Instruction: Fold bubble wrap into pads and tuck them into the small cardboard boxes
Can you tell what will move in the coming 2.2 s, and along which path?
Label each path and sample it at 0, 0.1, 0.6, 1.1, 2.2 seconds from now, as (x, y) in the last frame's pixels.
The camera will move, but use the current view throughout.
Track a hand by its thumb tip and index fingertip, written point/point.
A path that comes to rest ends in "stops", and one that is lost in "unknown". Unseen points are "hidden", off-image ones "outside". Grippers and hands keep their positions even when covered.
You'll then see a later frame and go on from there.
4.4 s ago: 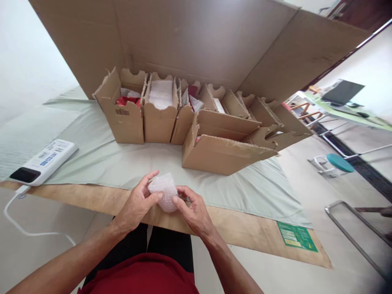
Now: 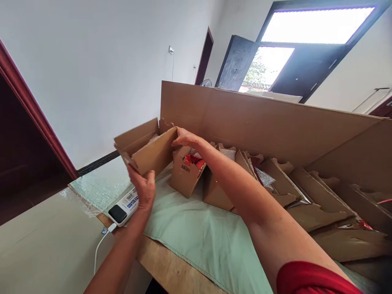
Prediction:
small cardboard box with red snack packets: (147, 148) (158, 156) (161, 159) hidden (168, 166)
left hand: (152, 171)/(130, 160) (163, 177)/(146, 164) (153, 165)/(144, 153) unknown
right hand: (173, 144)/(170, 136) (181, 142)/(178, 133) (194, 177)/(194, 172) (209, 179)/(203, 180) (241, 275)/(234, 259)

